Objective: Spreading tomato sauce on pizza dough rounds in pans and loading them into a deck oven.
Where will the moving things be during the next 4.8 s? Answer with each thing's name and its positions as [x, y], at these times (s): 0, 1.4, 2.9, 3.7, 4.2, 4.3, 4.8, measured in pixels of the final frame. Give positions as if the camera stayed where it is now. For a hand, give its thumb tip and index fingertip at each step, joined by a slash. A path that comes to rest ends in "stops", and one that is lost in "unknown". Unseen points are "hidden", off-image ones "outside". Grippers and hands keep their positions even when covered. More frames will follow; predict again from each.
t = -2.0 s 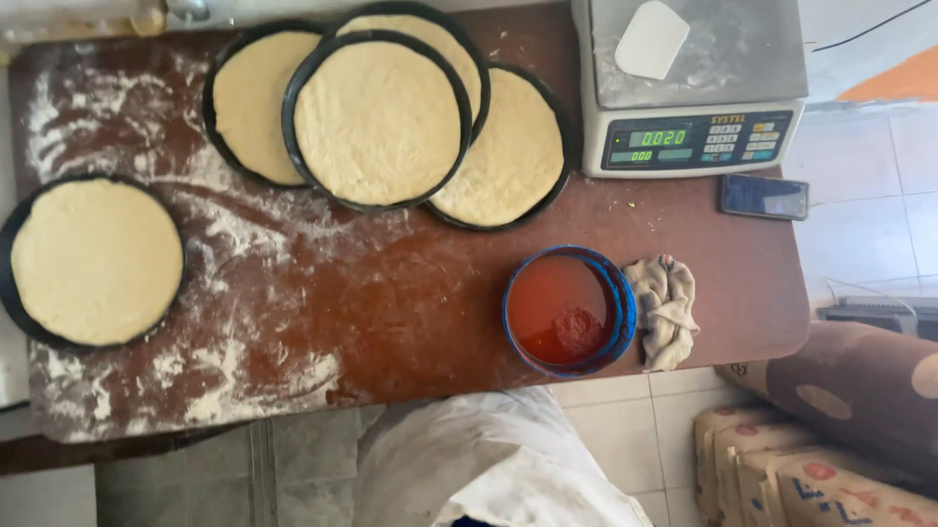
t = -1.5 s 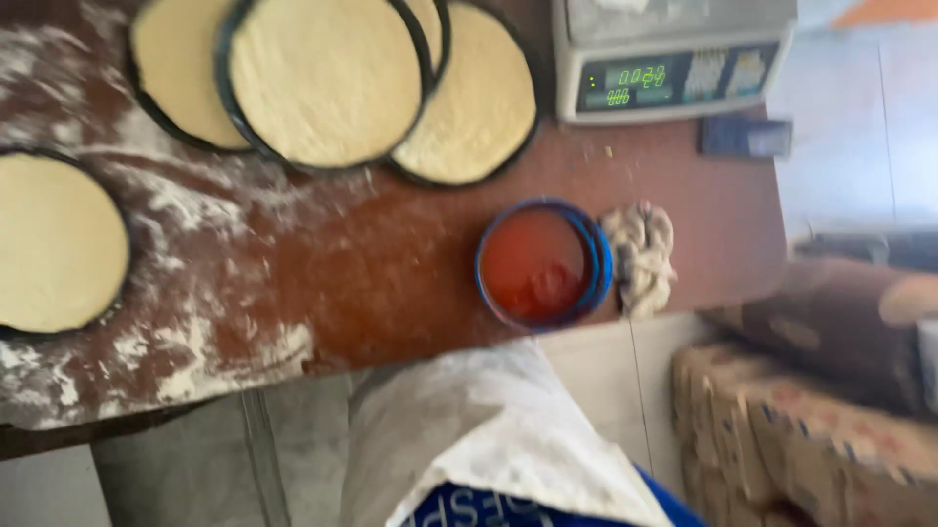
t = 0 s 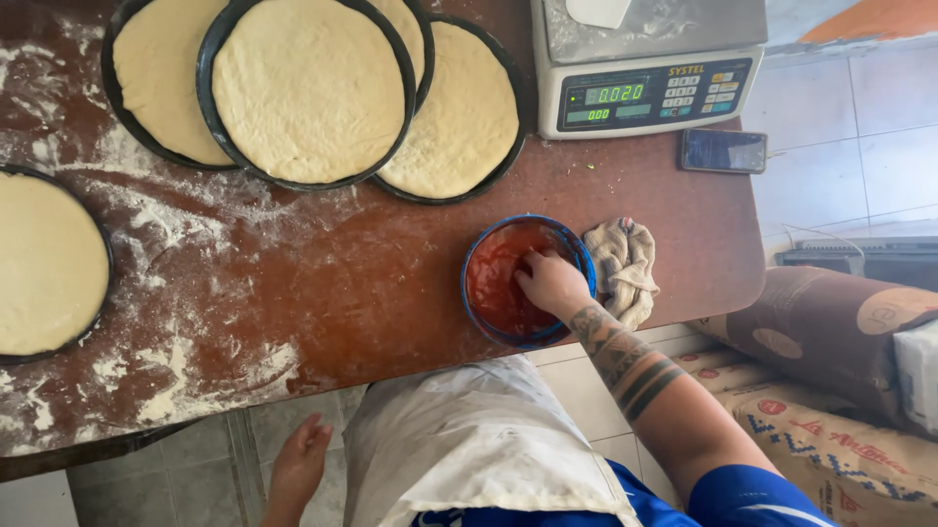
left hand: [328, 420]/[318, 415] [324, 439]/[322, 439] [322, 445]/[320, 443] [324, 439]/[321, 438] [328, 447]/[326, 444] stops
right hand: [518, 271]/[526, 264] [494, 269]/[500, 253] [512, 280]/[498, 263] [487, 297]/[475, 279] [525, 287]/[539, 294] [518, 293]/[536, 301] [490, 290]/[493, 288]

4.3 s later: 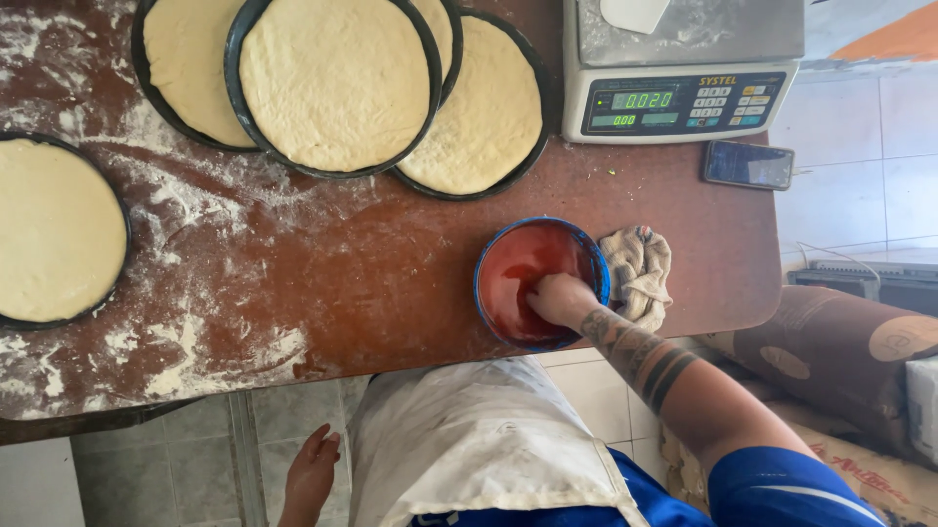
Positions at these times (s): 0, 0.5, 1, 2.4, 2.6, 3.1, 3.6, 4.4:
left hand: [333, 430]/[330, 426] [337, 430]/[334, 425] [332, 434]/[329, 428] [336, 428]/[333, 424] [335, 429]/[332, 425] [337, 439]/[333, 433] [333, 442]/[329, 435] [295, 285]/[290, 267]
right hand: [529, 292]/[546, 301] [501, 288]/[504, 286] [528, 236]/[521, 234] [500, 272]/[504, 241] [492, 302]/[483, 286] [533, 287]/[529, 260] [534, 284]/[522, 272] [526, 298]/[535, 275]

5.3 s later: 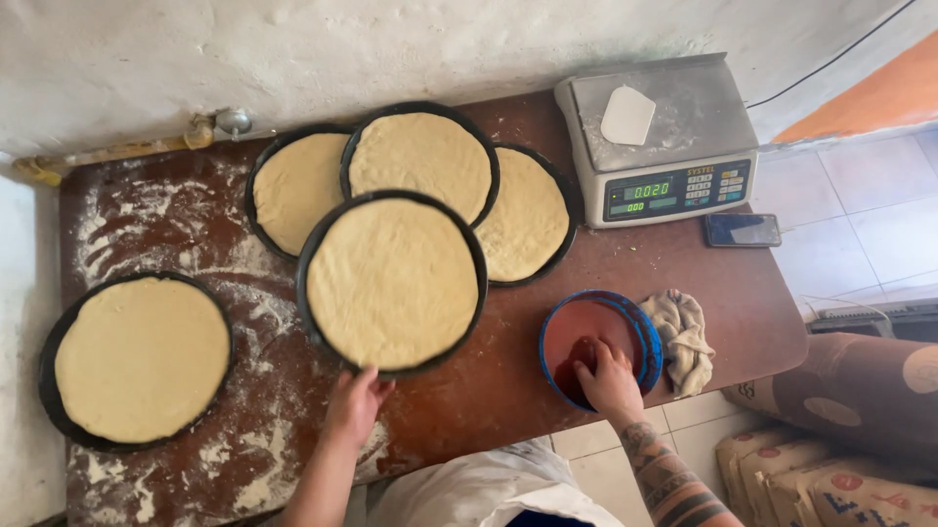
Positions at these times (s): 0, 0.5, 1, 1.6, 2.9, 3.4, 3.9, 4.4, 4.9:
round black pan with pizza dough: [393, 283] [429, 384] [445, 368] stops
left hand: [375, 365]/[390, 358] [422, 472]/[410, 470] [446, 469]/[450, 474] [346, 442]/[355, 451] stops
right hand: [578, 364]/[593, 340] [586, 338]/[596, 319] [581, 339]/[582, 347] [467, 340]/[472, 353] [407, 464]/[384, 411] [424, 405]/[440, 357] [588, 319]/[578, 318] [604, 337]/[604, 344] [423, 420]/[413, 377]

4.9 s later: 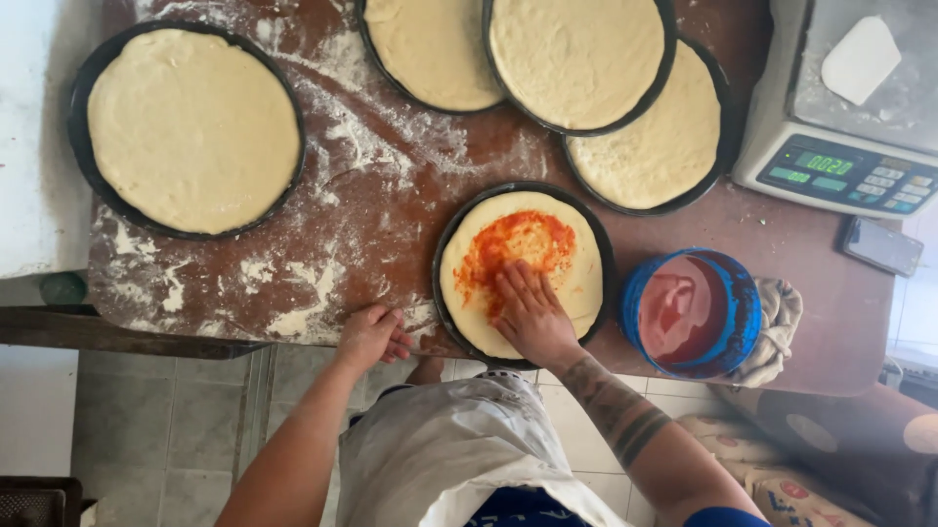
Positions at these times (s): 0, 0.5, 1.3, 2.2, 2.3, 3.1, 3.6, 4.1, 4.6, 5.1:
left hand: [400, 311]/[402, 324] [399, 313]/[401, 326] [396, 311]/[399, 326] [400, 314]/[402, 329] [399, 314]/[402, 328] [398, 314]/[400, 328] [400, 313]/[402, 328] [400, 313]/[404, 326] [401, 314]/[405, 326] [451, 276]/[437, 280]
right hand: [491, 320]/[499, 274] [441, 314]/[450, 252] [461, 312]/[444, 250] [530, 397]/[506, 338] [502, 384]/[480, 323] [461, 273]/[475, 214] [450, 282]/[477, 228] [487, 267]/[533, 232] [518, 317]/[567, 288] [531, 350]/[563, 304]

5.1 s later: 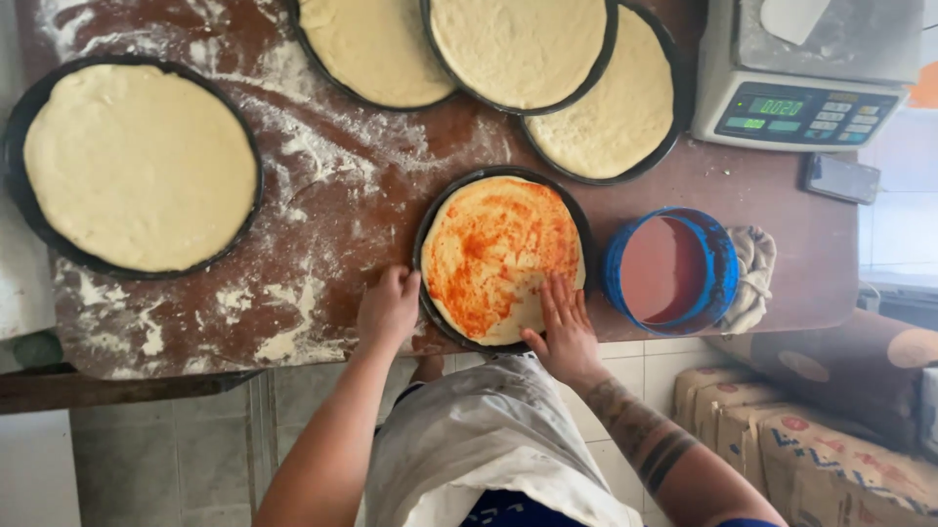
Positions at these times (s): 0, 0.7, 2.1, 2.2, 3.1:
round black pan with pizza dough: [503, 259] [414, 264] [421, 270] stops
left hand: [428, 273]/[415, 279] [373, 341]/[389, 356] [356, 338]/[366, 355] stops
right hand: [519, 333]/[542, 283] [425, 342]/[414, 285] [390, 247]/[405, 191] [412, 256]/[432, 206] [319, 282]/[327, 219]

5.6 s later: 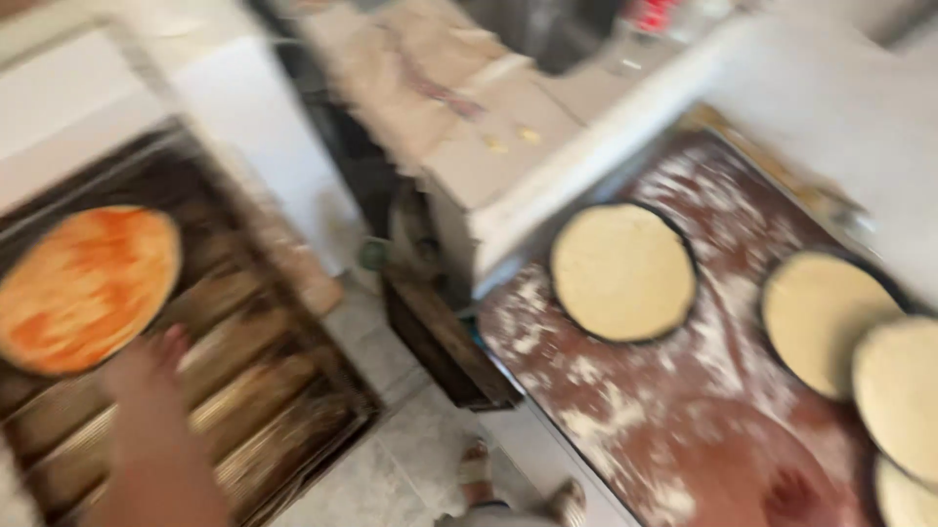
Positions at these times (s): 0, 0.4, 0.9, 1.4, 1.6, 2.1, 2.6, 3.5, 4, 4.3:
round black pan with pizza dough: [624, 272] [624, 272] [621, 307] [748, 505] [770, 522] outside outside outside outside outside
left hand: [184, 327]/[169, 323] [529, 331]/[523, 321] [566, 345]/[548, 350] [672, 517]/[664, 522] outside [717, 515]/outside [750, 472]/[722, 478] [743, 484]/[720, 478] [737, 504]/[718, 503] [748, 515]/[719, 505]

